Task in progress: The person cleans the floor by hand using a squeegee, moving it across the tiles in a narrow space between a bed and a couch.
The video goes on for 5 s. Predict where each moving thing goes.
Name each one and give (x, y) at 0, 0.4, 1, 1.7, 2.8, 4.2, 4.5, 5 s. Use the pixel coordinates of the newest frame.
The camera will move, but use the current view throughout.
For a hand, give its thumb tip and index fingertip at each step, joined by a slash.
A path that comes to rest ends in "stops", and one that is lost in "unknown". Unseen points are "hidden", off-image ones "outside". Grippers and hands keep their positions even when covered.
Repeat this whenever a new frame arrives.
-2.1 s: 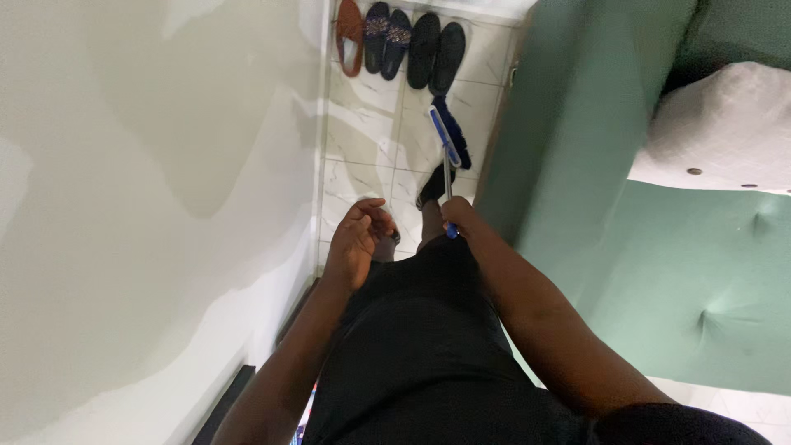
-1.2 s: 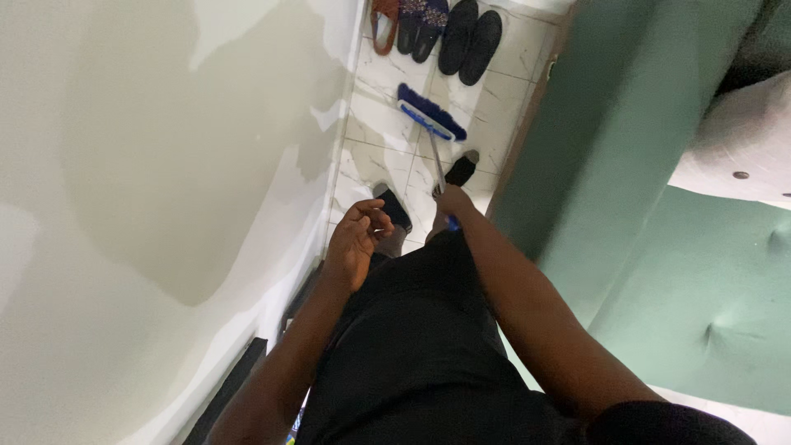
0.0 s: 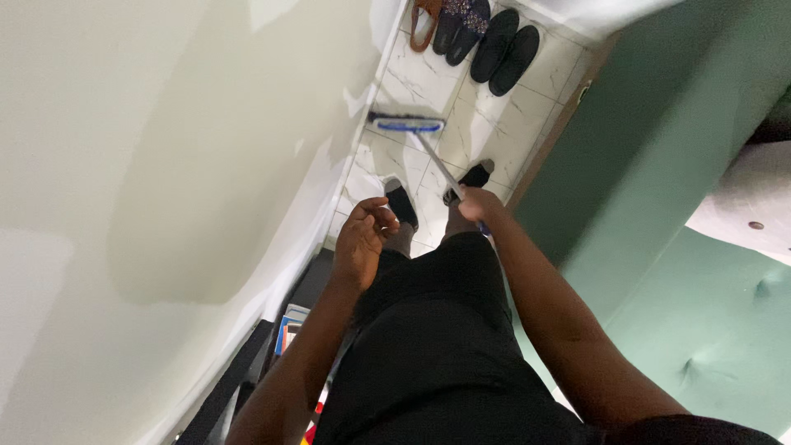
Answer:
blue broom with metal handle: (431, 156) (426, 143) (425, 179) (438, 219) (395, 255) (352, 288) (371, 303) (364, 263)
left hand: (370, 217)/(386, 202) (364, 227)/(378, 211) (364, 261)/(376, 242) (391, 346)/(395, 322) outside/(342, 418) outside/(333, 443) outside/(330, 442) outside/(333, 419)
right hand: (468, 206)/(466, 188) (444, 188)/(445, 178) (479, 227)/(466, 204) (480, 244)/(480, 243) (438, 278)/(433, 262) (399, 300)/(390, 289) (419, 315)/(413, 305) (412, 278)/(409, 268)

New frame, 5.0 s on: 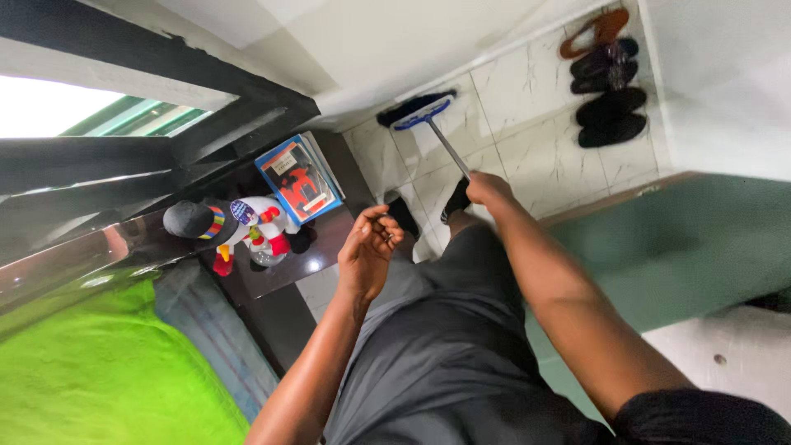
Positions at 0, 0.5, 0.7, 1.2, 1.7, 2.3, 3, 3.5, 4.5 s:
blue broom with metal handle: (444, 142) (477, 145) (505, 123) (531, 117) (543, 116) (533, 146) (527, 141) (463, 191) (414, 176)
left hand: (365, 227)/(384, 209) (447, 189)/(462, 171) (502, 176)/(514, 158) (548, 167)/(555, 149) (569, 168)/(574, 148) (555, 184)/(561, 164) (458, 238)/(468, 215) (364, 264)/(380, 242) (309, 291)/(326, 266)
right hand: (477, 187)/(473, 181) (524, 192)/(515, 178) (547, 173)/(540, 167) (567, 150)/(560, 150) (575, 150)/(571, 149) (570, 177)/(563, 177) (545, 174)/(543, 181) (483, 221)/(485, 227) (444, 208)/(440, 200)

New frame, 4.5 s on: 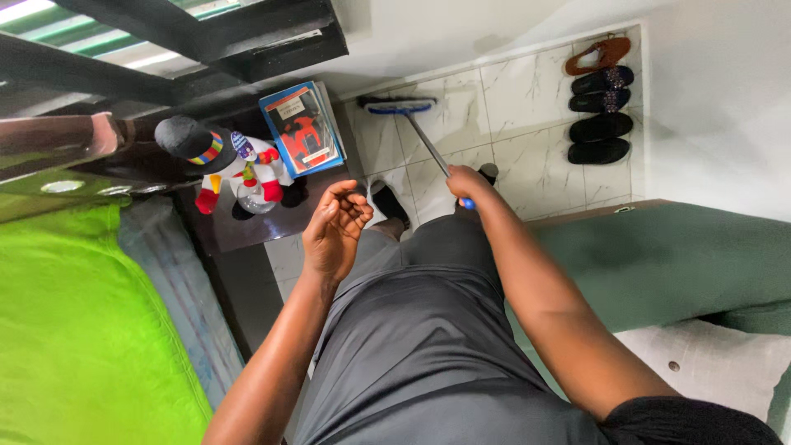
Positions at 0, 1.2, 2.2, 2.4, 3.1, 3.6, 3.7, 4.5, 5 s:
blue broom with metal handle: (425, 141) (421, 174) (428, 159) (413, 165) (392, 209) (387, 241) (385, 246) (395, 261) (411, 257)
left hand: (332, 204)/(351, 184) (360, 200)/(378, 182) (383, 192)/(400, 172) (345, 202)/(365, 182) (239, 262)/(269, 249) (241, 299)/(273, 286) (242, 308)/(273, 296) (274, 325)/(302, 316) (318, 282)/(344, 279)
right hand: (450, 178)/(446, 170) (456, 213)/(454, 212) (459, 198)/(455, 196) (440, 204)/(436, 196) (412, 243)/(414, 238) (388, 293)/(399, 276) (384, 299)/(394, 281) (373, 294)/(373, 296) (385, 282)/(384, 282)

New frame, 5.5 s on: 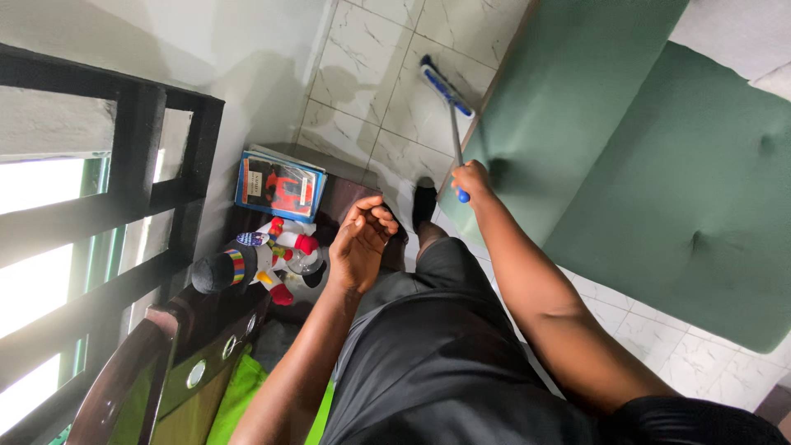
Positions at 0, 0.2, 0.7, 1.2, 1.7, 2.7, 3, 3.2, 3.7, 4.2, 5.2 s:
blue broom with metal handle: (455, 130) (462, 124) (427, 150) (439, 126) (427, 162) (396, 139) (389, 152) (405, 157) (429, 153) (428, 167) (427, 213)
left hand: (358, 219)/(377, 200) (349, 208)/(367, 191) (344, 195)/(362, 179) (340, 196)/(357, 179) (331, 209)/(348, 192) (336, 250)/(349, 227) (336, 260)/(348, 237) (340, 259)/(352, 236) (354, 267)/(364, 243) (360, 275)/(371, 251) (332, 301)/(349, 279)
right hand: (455, 173)/(457, 175) (459, 167)/(457, 169) (436, 196)/(436, 195) (453, 174)/(453, 166) (464, 190)/(459, 187) (437, 165)/(430, 154) (435, 178)/(421, 160) (452, 176)/(445, 165) (487, 168)/(483, 169) (464, 197)/(467, 201) (440, 251)/(443, 251)

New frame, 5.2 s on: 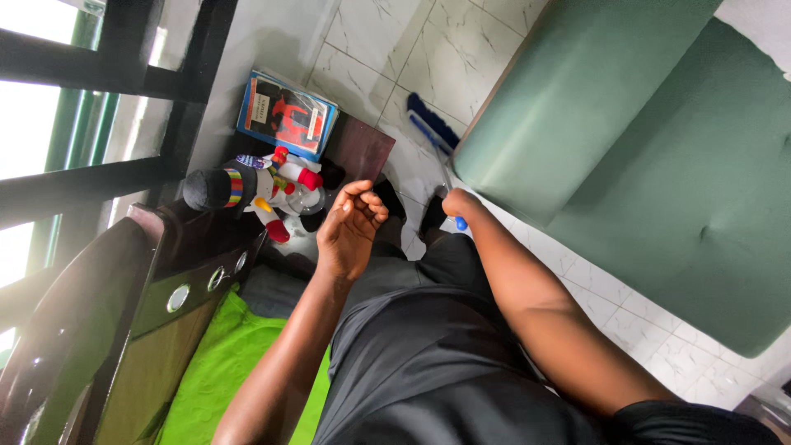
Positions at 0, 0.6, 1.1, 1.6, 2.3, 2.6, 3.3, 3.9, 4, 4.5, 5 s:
blue broom with metal handle: (441, 162) (445, 124) (440, 182) (455, 191) (469, 222) (463, 229) (441, 226) (445, 224) (443, 222) (453, 243) (451, 244)
left hand: (346, 202)/(366, 184) (365, 206)/(385, 188) (352, 215)/(371, 196) (383, 262)/(404, 241) (410, 300)/(429, 274) (409, 296)/(429, 272) (373, 308)/(397, 286) (355, 325)/(385, 304) (365, 334)/(394, 310) (404, 369)/(428, 340) (393, 431)/(408, 397)
right hand: (450, 204)/(453, 205) (459, 175)/(459, 165) (467, 225)/(465, 207) (489, 244)/(480, 222) (504, 273)/(496, 249) (484, 271)/(479, 250) (456, 268)/(455, 252) (471, 267)/(465, 246) (470, 265)/(467, 242) (501, 276)/(489, 259) (489, 265)/(478, 251)

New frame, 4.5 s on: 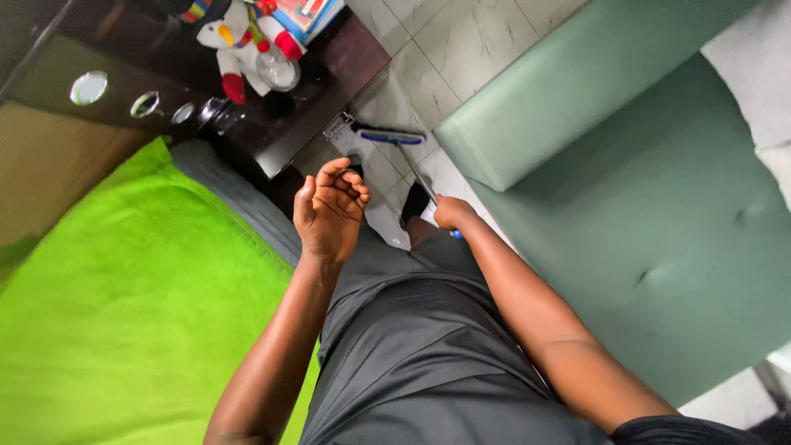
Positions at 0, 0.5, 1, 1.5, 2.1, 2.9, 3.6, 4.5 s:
blue broom with metal handle: (413, 167) (410, 177) (399, 170) (397, 185) (381, 179) (385, 202) (354, 226) (403, 232)
left hand: (308, 177)/(346, 164) (272, 260)/(303, 235) (246, 293)/(273, 267) (289, 317)/(308, 289) (316, 347)/(327, 317) (335, 379)/(342, 348) (352, 421)/(358, 390) (359, 432)/(367, 402)
right hand: (448, 213)/(442, 199) (440, 208)/(435, 195) (441, 205)/(435, 188) (443, 204)/(430, 190) (429, 191)/(417, 179) (435, 205)/(425, 195) (399, 234)/(392, 223) (444, 239)/(440, 232)

